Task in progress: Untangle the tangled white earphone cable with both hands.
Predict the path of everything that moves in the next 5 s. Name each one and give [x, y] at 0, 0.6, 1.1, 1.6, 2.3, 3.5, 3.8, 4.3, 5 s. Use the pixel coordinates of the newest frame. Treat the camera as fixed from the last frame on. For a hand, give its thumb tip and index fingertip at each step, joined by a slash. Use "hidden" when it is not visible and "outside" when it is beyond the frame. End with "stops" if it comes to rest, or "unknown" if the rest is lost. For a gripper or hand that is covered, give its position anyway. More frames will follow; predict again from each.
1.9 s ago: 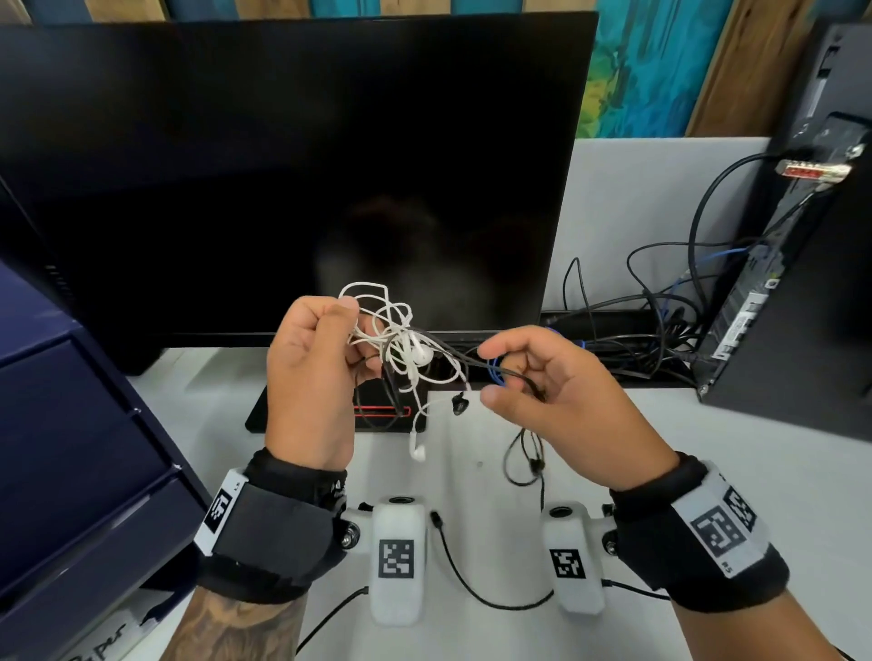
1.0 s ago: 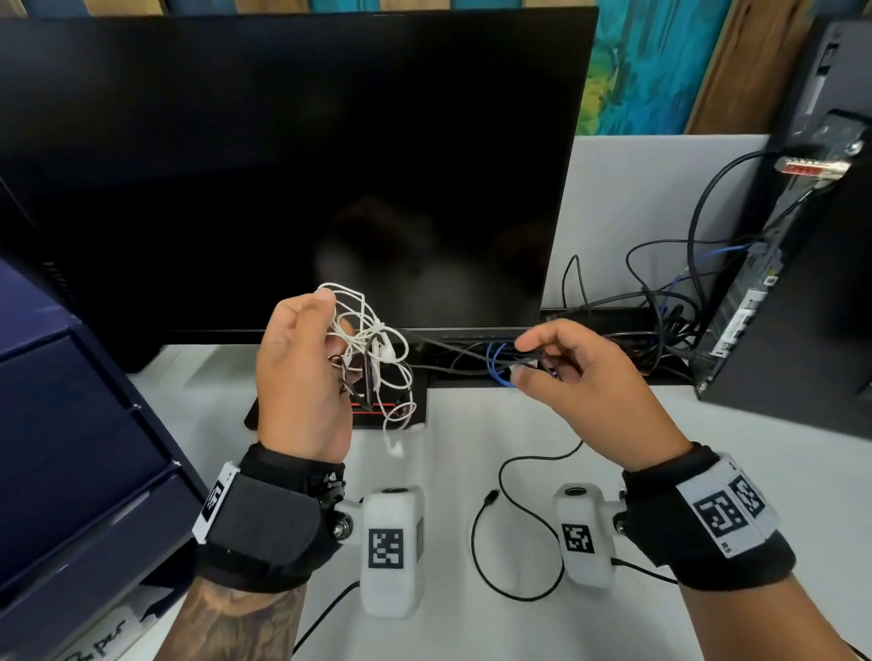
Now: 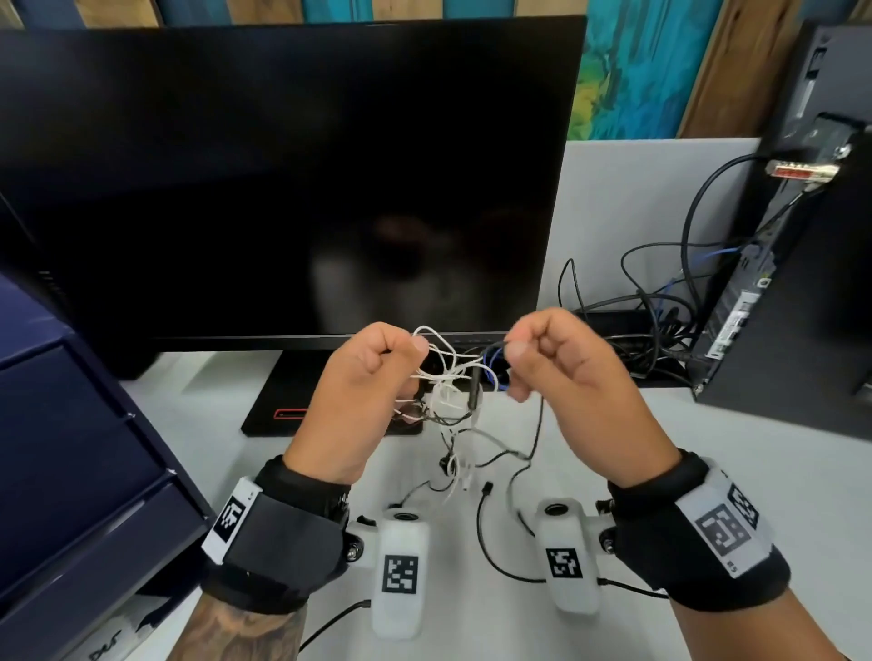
white wired earphones: [447, 388] [480, 407] [493, 439] [473, 404] [462, 399] [457, 429] [448, 385] [460, 391] [483, 405]
black wired earphones: [511, 450] [494, 444] [518, 439] [569, 398] [574, 441] [554, 432] [531, 467] [539, 461] [539, 462]
left hand: [427, 336]/[421, 359] [436, 334]/[430, 329] [487, 414]/[487, 423] [450, 436]/[446, 443] [457, 382]/[462, 411] [442, 421]/[414, 446] [423, 372]/[432, 387] [484, 395]/[464, 360] [476, 421]/[473, 420]
right hand: [512, 348]/[509, 355] [512, 341]/[507, 350] [540, 321]/[535, 327] [650, 285]/[648, 287] [552, 331]/[544, 298] [635, 284]/[620, 301] [483, 393]/[491, 401] [490, 384]/[502, 399] [508, 366]/[512, 387]

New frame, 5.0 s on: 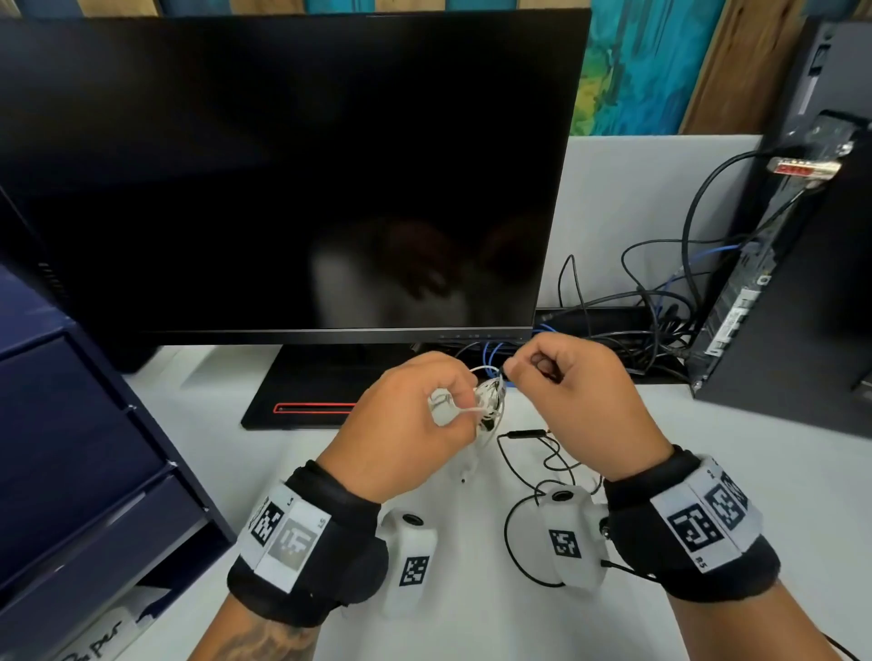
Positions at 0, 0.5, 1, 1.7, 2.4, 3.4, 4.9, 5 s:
white wired earphones: [484, 399] [493, 380] [469, 402] [464, 394] [459, 368] [459, 371] [450, 381] [438, 383]
black wired earphones: [538, 457] [548, 442] [524, 471] [537, 469] [529, 468] [517, 481] [507, 481] [506, 480]
left hand: [476, 415]/[474, 415] [494, 452]/[476, 451] [480, 377]/[480, 371] [449, 374]/[444, 384] [454, 362]/[437, 369] [455, 348]/[474, 357] [455, 348]/[467, 344] [438, 340]/[450, 340]
right hand: [509, 361]/[513, 382] [552, 315]/[550, 335] [514, 337]/[505, 354] [527, 333]/[520, 340] [517, 366]/[510, 374] [492, 359]/[484, 374] [475, 375]/[477, 362] [481, 367]/[473, 357]

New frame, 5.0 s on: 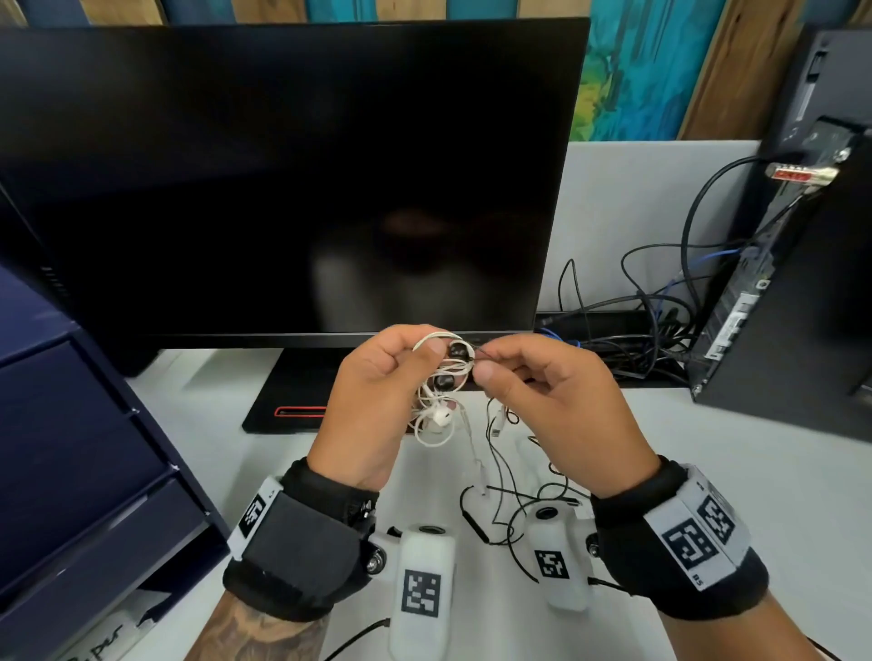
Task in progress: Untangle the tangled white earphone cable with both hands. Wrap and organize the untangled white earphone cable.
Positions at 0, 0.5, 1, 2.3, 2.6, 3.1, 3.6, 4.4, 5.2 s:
white wired earphones: [439, 387] [437, 379] [440, 384] [459, 375] [457, 376] [398, 368] [349, 349] [438, 382] [441, 363]
black wired earphones: [507, 484] [502, 480] [528, 462] [479, 496] [481, 495] [527, 473] [528, 506] [511, 505] [511, 505]
left hand: [439, 344]/[451, 344] [438, 338]/[452, 343] [436, 351]/[458, 357] [454, 357]/[464, 342] [452, 355]/[454, 335] [389, 332]/[404, 315] [345, 319]/[351, 291] [433, 324]/[425, 297] [446, 314]/[464, 309]
right hand: [481, 371]/[473, 361] [491, 365]/[495, 364] [532, 330]/[519, 338] [486, 366]/[483, 376] [493, 364]/[490, 375] [574, 307]/[573, 325] [544, 390]/[540, 403] [454, 392]/[459, 342] [449, 385]/[456, 403]

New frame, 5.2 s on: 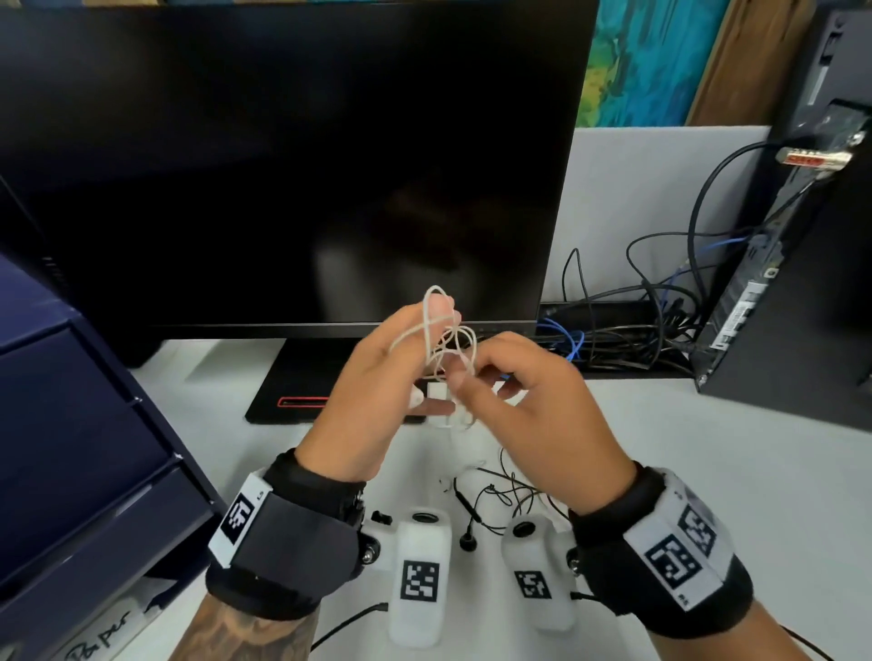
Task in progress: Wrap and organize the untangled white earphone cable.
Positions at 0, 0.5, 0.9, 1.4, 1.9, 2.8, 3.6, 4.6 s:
white wired earphones: [446, 352] [490, 333] [466, 379] [467, 369] [462, 336] [502, 323] [496, 360] [510, 348]
left hand: [450, 302]/[468, 298] [398, 350]/[412, 350] [492, 387]/[490, 334] [442, 336]/[440, 347] [412, 327]/[412, 324] [318, 303]/[320, 306] [489, 358]/[488, 326] [498, 345]/[498, 318]
right hand: [453, 375]/[460, 392] [570, 300]/[548, 299] [488, 350]/[467, 344] [496, 351]/[492, 340] [529, 332]/[532, 316] [615, 322]/[607, 322] [510, 337]/[490, 343] [499, 331]/[499, 327]

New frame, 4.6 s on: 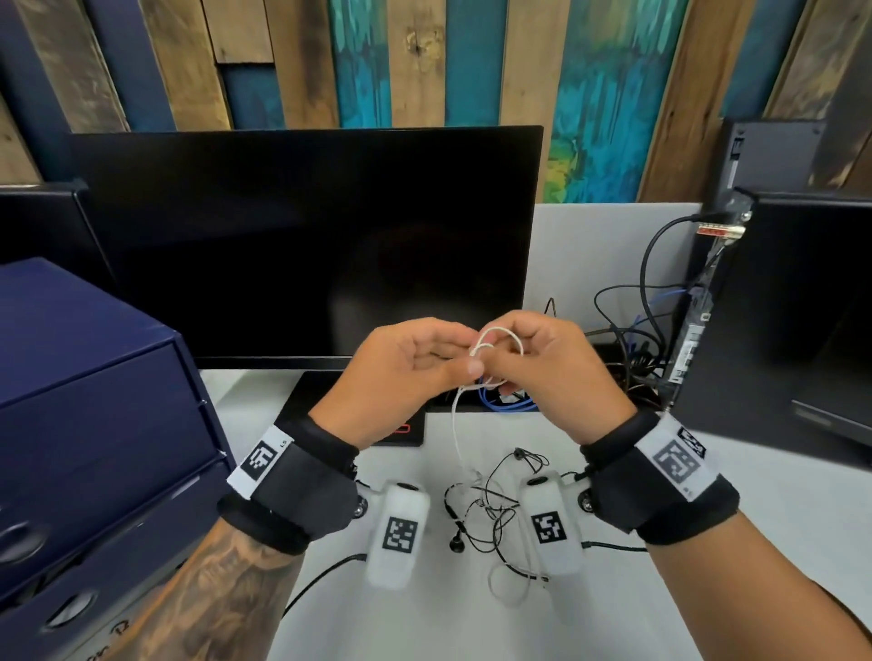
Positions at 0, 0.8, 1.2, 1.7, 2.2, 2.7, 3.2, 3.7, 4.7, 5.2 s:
white wired earphones: [484, 365] [431, 331] [441, 366] [429, 368] [454, 308] [456, 346] [430, 399] [448, 334] [451, 367] [455, 375]
left hand: [473, 362]/[475, 343] [387, 314]/[395, 323] [399, 337]/[403, 335] [391, 329]/[398, 336] [356, 340]/[358, 347] [387, 394]/[374, 412] [373, 350]/[393, 367] [454, 338]/[458, 348] [431, 357]/[436, 371] [451, 351]/[453, 359]
right hand: [476, 353]/[475, 350] [554, 285]/[546, 281] [518, 302]/[519, 322] [539, 282]/[528, 285] [586, 244]/[586, 266] [565, 271]/[573, 286] [548, 303]/[570, 354] [487, 320]/[483, 333] [523, 301]/[522, 321] [474, 358]/[471, 317]

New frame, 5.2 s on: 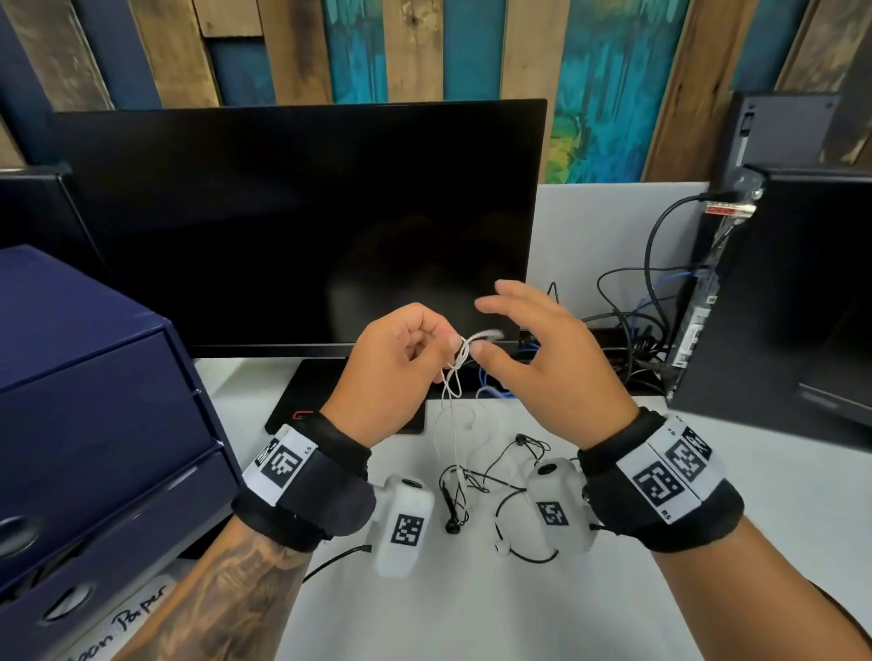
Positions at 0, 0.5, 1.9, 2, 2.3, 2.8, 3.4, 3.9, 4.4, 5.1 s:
white wired earphones: [456, 361] [460, 350] [460, 335] [459, 342] [455, 350] [457, 405] [466, 332] [478, 342] [490, 329] [438, 336]
left hand: [451, 337]/[454, 345] [440, 345]/[446, 353] [440, 313]/[454, 330] [439, 316]/[451, 334] [441, 324]/[451, 341] [446, 330]/[461, 344] [446, 328]/[453, 351] [453, 342]/[453, 364] [434, 335]/[434, 359] [368, 297]/[383, 309]
right hand: [475, 344]/[472, 302] [492, 320]/[486, 328] [464, 324]/[463, 308] [460, 334]/[458, 331] [460, 344]/[457, 338] [459, 359]/[459, 385] [492, 315]/[481, 319] [490, 325]/[480, 312] [532, 295]/[517, 286] [507, 344]/[495, 330]

